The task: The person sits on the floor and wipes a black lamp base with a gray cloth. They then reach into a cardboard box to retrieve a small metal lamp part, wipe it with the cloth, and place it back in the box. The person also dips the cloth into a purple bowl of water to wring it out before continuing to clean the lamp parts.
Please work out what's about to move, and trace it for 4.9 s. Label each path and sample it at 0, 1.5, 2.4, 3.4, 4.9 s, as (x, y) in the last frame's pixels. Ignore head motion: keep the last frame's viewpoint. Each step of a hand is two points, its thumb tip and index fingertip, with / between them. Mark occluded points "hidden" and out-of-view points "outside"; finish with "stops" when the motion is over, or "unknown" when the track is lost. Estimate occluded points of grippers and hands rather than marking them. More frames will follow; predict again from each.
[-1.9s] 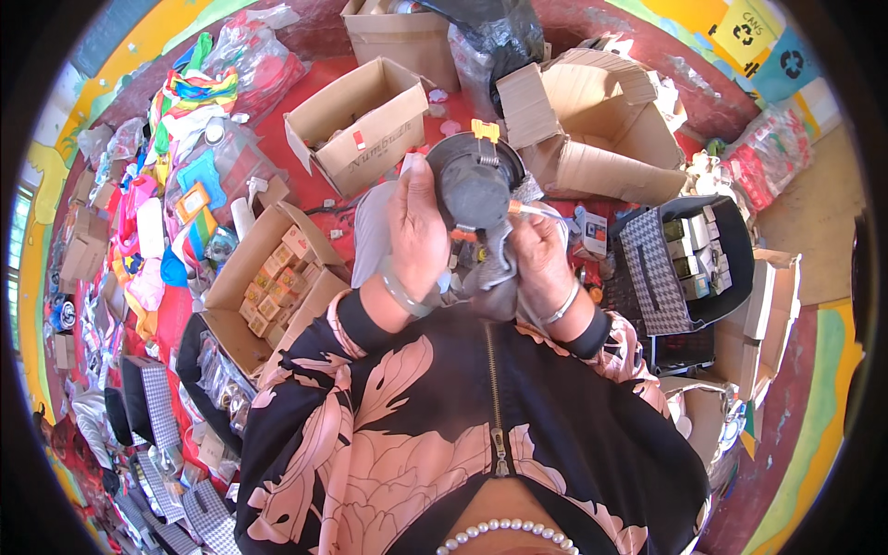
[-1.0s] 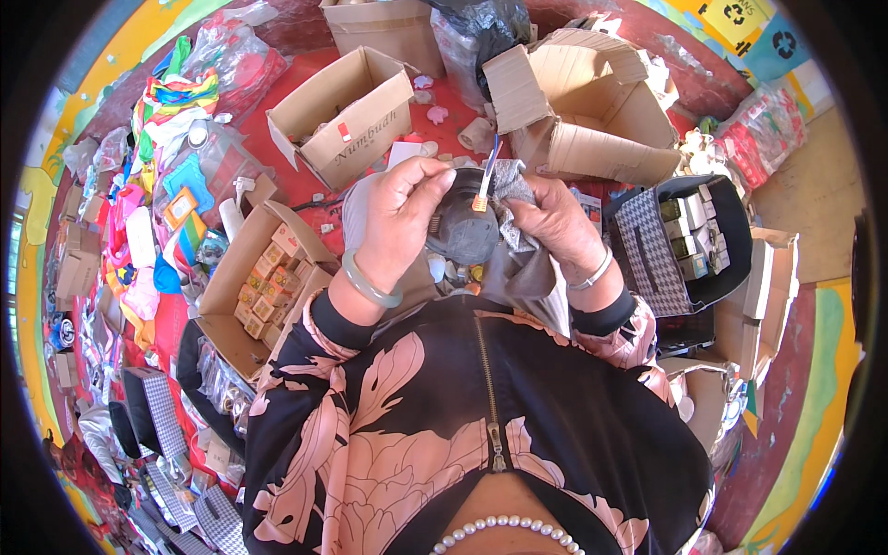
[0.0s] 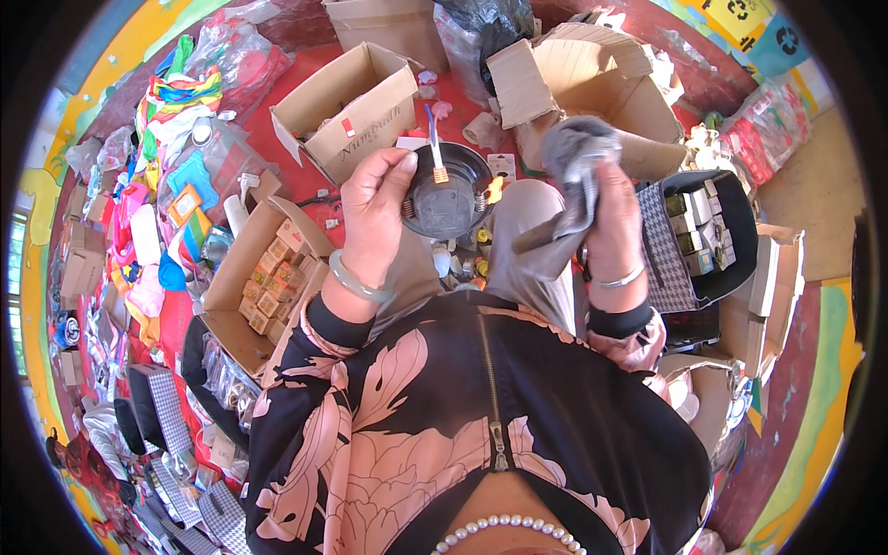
black round lamp with orange clips: (447, 190) (480, 197) (433, 169) (468, 208) (486, 233)
gray cloth: (572, 173) (515, 179) (509, 261) (530, 240) (509, 278)
left hand: (409, 160)/(416, 159) (471, 180)/(477, 180) (379, 143)/(411, 136) (448, 169)/(444, 181) (486, 227)/(478, 214)
right hand: (608, 157)/(580, 154) (532, 177)/(540, 154) (521, 246)/(511, 234) (528, 193)/(534, 176) (520, 241)/(524, 229)

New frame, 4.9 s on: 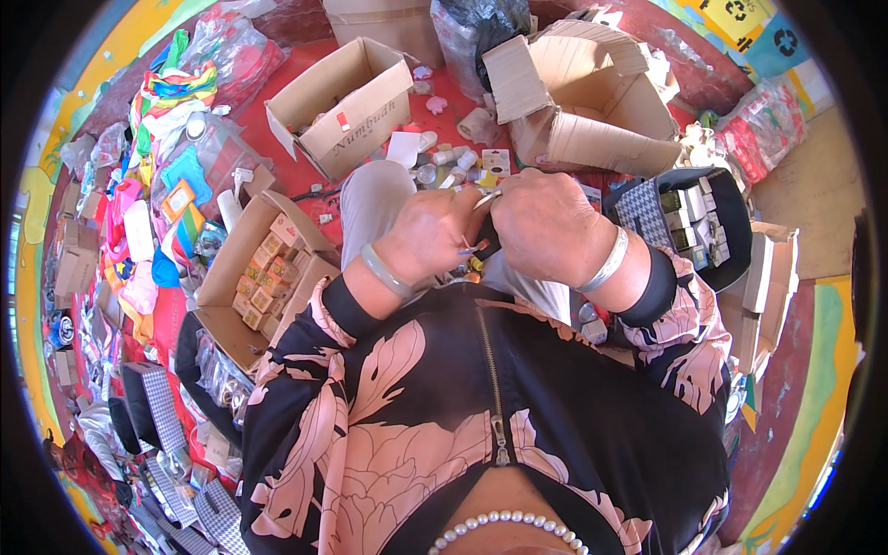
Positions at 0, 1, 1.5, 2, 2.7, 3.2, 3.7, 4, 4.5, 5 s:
black round lamp with orange clips: (481, 226) (470, 216) (449, 190) (446, 166) (435, 189) (460, 173) (449, 171) (466, 169) (450, 182) (445, 180)
gray cloth: (505, 271) (512, 223) (490, 220) (480, 230) (443, 171) (487, 211) (469, 195) (489, 189) (535, 192) (482, 173)
left hand: (482, 220)/(473, 207) (442, 178)/(456, 179) (402, 160)/(428, 162) (399, 151)/(420, 145) (412, 153)/(432, 149) (429, 158)/(427, 163) (450, 179)/(439, 164) (464, 178)/(459, 158) (419, 143)/(440, 144) (415, 153)/(438, 147)
right hand: (516, 234)/(519, 222) (491, 181)/(489, 165) (480, 178)/(472, 181) (482, 173)/(481, 154) (462, 195)/(460, 149) (508, 133)/(489, 137) (463, 174)/(477, 139) (485, 170)/(497, 134) (553, 135)/(543, 125) (484, 170)/(483, 140)

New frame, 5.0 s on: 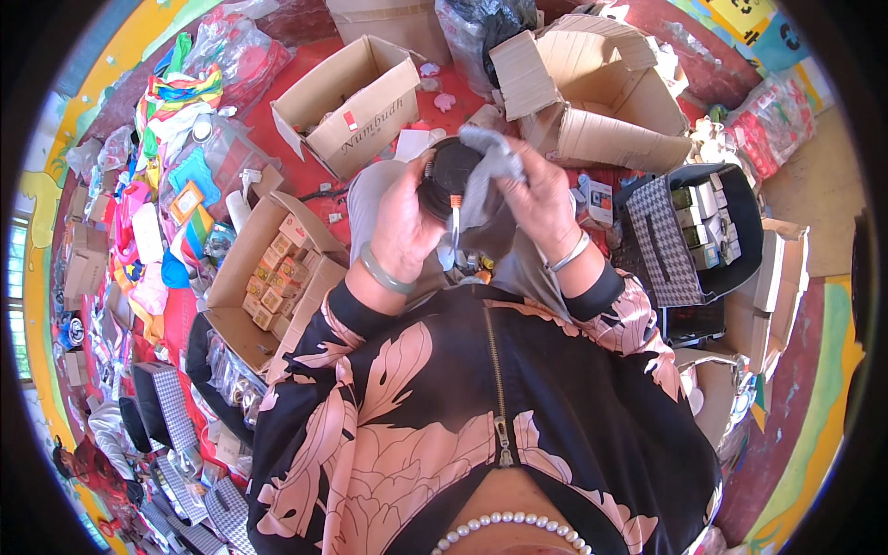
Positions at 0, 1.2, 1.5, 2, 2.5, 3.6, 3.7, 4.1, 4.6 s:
black round lamp with orange clips: (454, 180) (459, 166) (475, 184) (476, 183) (474, 196) (486, 217) (487, 220) (472, 206) (471, 187)
gray cloth: (491, 173) (536, 206) (529, 209) (500, 168) (508, 212) (529, 242) (528, 244) (512, 230) (498, 174)
left hand: (423, 153)/(446, 147) (416, 148)/(436, 133) (440, 162)/(456, 144) (463, 175)/(468, 153) (459, 178)/(463, 158) (476, 203)/(488, 185) (478, 205)/(490, 188) (457, 188)/(463, 171) (450, 175)/(456, 151)
right hand: (494, 170)/(493, 139) (536, 189)/(534, 152) (528, 181)/(537, 155) (507, 179)/(502, 154) (524, 192)/(509, 181) (504, 203)/(491, 185) (501, 202)/(490, 185) (503, 183)/(488, 158) (501, 175)/(495, 150)

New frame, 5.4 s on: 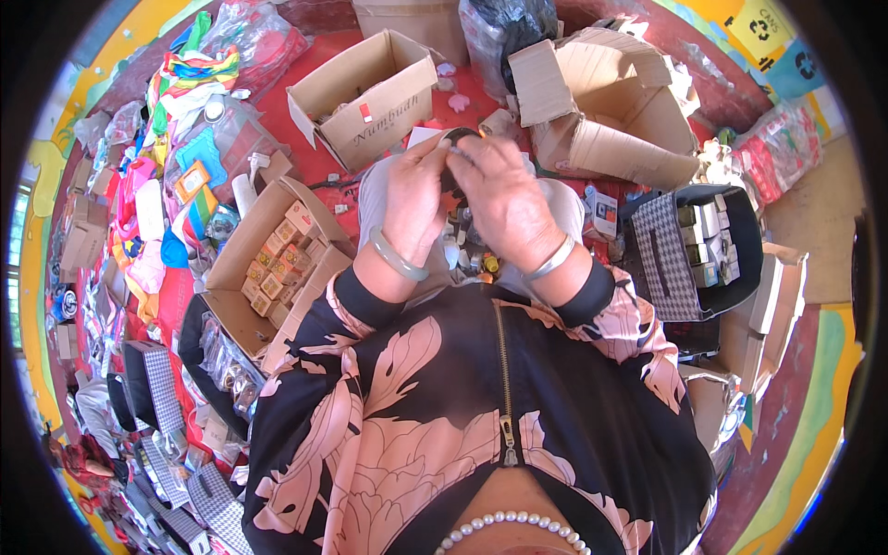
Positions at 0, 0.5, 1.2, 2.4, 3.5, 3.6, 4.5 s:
black round lamp with orange clips: (459, 160) (456, 163) (443, 139) (488, 187) (493, 217) (500, 228) (473, 180)
gray cloth: (516, 187) (514, 193) (465, 185) (530, 220) (540, 248) (543, 252) (519, 221)
left hand: (445, 146)/(463, 139) (420, 136)/(442, 130) (410, 141)/(416, 114) (458, 168)/(470, 145) (475, 198)/(485, 180) (488, 204)/(500, 189) (437, 160)/(452, 138)
right hand: (478, 186)/(454, 161) (515, 152)/(507, 129) (468, 186)/(467, 169) (530, 175)/(538, 161) (541, 216)/(527, 200) (546, 223)/(538, 213) (517, 170)/(513, 160)

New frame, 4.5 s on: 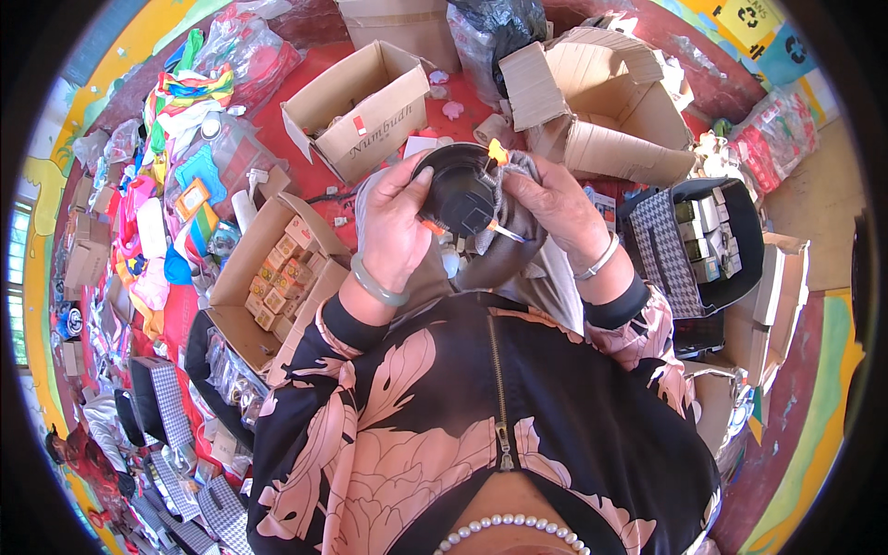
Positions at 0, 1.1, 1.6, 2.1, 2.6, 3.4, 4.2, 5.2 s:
black round lamp with orange clips: (463, 190) (475, 196) (478, 193) (476, 204) (410, 164) (461, 165) (489, 181) (492, 164)
gray cloth: (512, 229) (518, 250) (498, 265) (521, 260) (605, 156) (530, 173) (552, 193) (547, 206)
left hand: (426, 173)/(441, 150) (444, 157)/(469, 165) (434, 162)/(468, 168) (452, 167)/(473, 170) (379, 147)/(398, 137) (421, 160)/(444, 145) (488, 205)/(485, 163) (490, 194)/(489, 157)
right hand: (507, 178)/(503, 168) (498, 210)/(484, 198) (488, 230)/(476, 215) (500, 229)/(487, 220) (698, 145)/(648, 111) (518, 170)/(511, 151) (515, 189)/(524, 173) (512, 183)/(528, 166)

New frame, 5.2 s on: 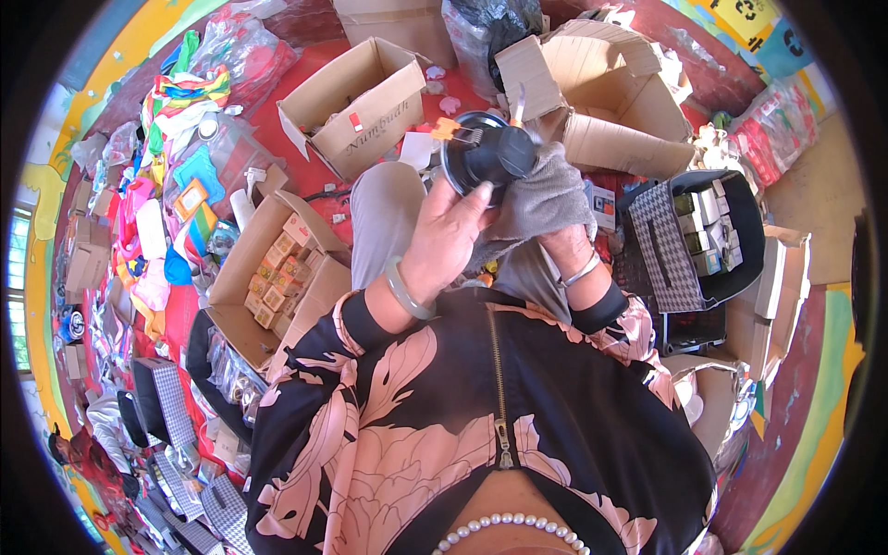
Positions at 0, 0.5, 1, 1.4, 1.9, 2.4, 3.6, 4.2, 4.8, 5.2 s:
black round lamp with orange clips: (484, 157) (480, 168) (502, 182) (504, 184) (464, 159) (472, 153) (444, 174) (487, 218) (353, 121) (318, 106)
gray cloth: (541, 198) (548, 157) (547, 176) (547, 181) (576, 165) (541, 190) (540, 212) (532, 215) (513, 228) (527, 237)
left hand: (482, 187)/(481, 150) (474, 201)/(468, 149) (489, 226)/(493, 177) (490, 228)/(495, 183) (454, 177)/(468, 165) (452, 171)/(472, 162) (395, 148)/(446, 135) (464, 190)/(493, 181) (315, 117)/(342, 108) (295, 102)/(303, 101)
right hand: (505, 176)/(522, 159) (506, 159)/(511, 134) (507, 164)/(515, 142) (507, 164)/(515, 142) (618, 157)/(585, 125) (509, 191)/(524, 136) (503, 199)/(530, 155) (495, 213)/(511, 170) (484, 245)/(480, 229) (496, 249)/(496, 242)

